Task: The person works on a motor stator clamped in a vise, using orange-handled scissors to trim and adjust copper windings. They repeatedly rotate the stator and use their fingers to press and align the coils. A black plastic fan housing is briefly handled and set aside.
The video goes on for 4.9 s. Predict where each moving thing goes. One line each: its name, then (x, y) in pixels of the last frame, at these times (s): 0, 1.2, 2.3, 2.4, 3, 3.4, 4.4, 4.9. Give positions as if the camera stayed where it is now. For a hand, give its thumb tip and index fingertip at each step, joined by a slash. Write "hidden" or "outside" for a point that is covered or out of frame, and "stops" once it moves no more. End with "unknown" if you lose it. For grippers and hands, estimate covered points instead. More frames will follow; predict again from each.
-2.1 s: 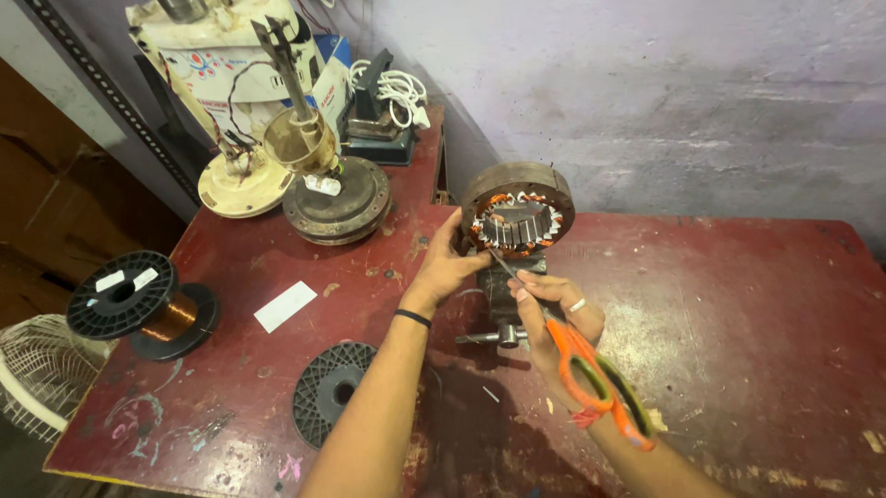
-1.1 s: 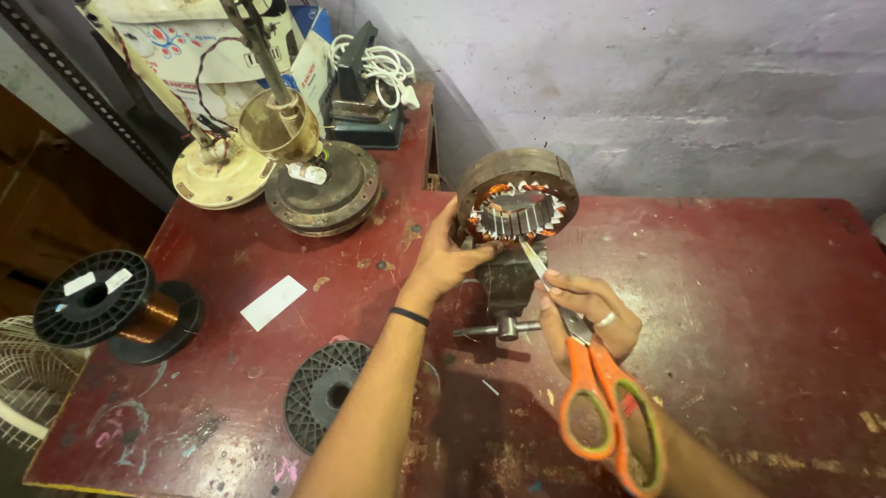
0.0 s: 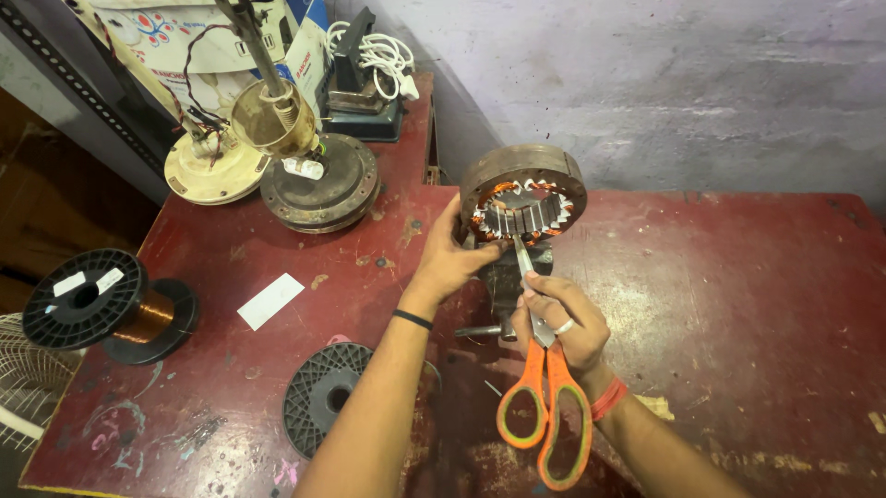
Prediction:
orange-handled scissors: (544, 353) (532, 349) (709, 400) (703, 397) (663, 287) (694, 335) (552, 360) (532, 354)
left hand: (501, 247)/(490, 191) (506, 244)/(493, 192) (471, 231)/(426, 175) (466, 248)/(440, 215) (551, 372)/(554, 374) (524, 367)/(540, 356) (491, 256)/(464, 167) (498, 248)/(488, 193)
right hand: (520, 295)/(527, 293) (513, 298)/(519, 293) (630, 340)/(641, 334) (635, 348)/(641, 341) (608, 323)/(605, 307) (593, 352)/(596, 342) (519, 301)/(524, 284) (507, 308)/(505, 288)

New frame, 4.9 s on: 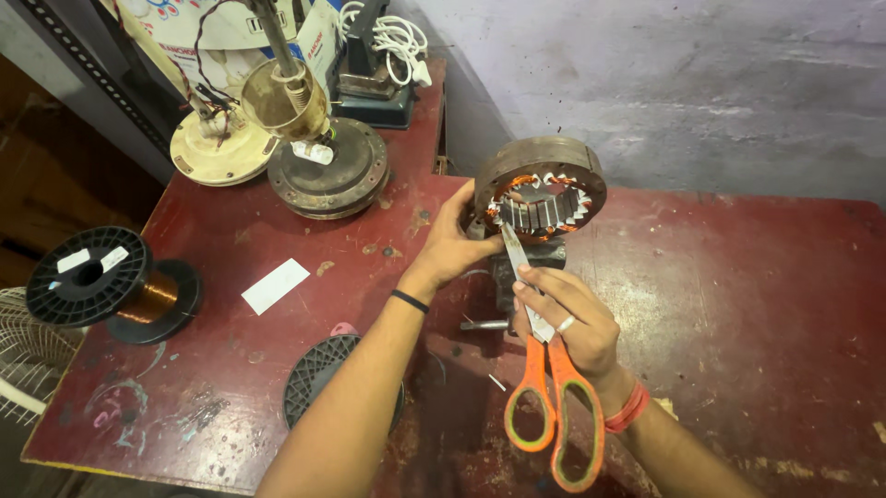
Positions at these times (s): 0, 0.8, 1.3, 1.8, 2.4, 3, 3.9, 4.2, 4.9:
orange-handled scissors: (544, 349) (587, 373) (572, 353) (572, 350) (602, 346) (765, 330) (595, 112) (573, 112) (567, 107)
right hand: (520, 301)/(519, 281) (548, 312)/(551, 298) (543, 302)/(546, 287) (544, 301)/(546, 286) (558, 294)/(559, 287) (702, 273)/(708, 262) (567, 144)/(565, 139) (554, 150)/(550, 146) (553, 151)/(547, 144)

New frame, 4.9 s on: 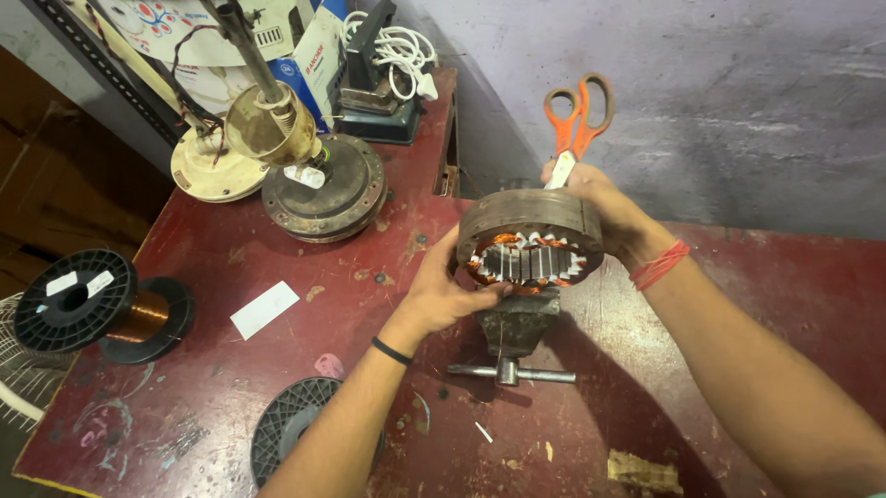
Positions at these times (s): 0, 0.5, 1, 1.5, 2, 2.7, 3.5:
orange-handled scissors: (570, 144) (564, 148) (571, 150) (595, 150) (577, 149) (560, 146) (578, 471)
right hand: (553, 192)/(547, 183) (548, 197)/(543, 187) (568, 176)/(547, 188) (567, 186)/(562, 191) (555, 191)/(553, 190) (549, 187)/(541, 192) (533, 371)/(536, 361)

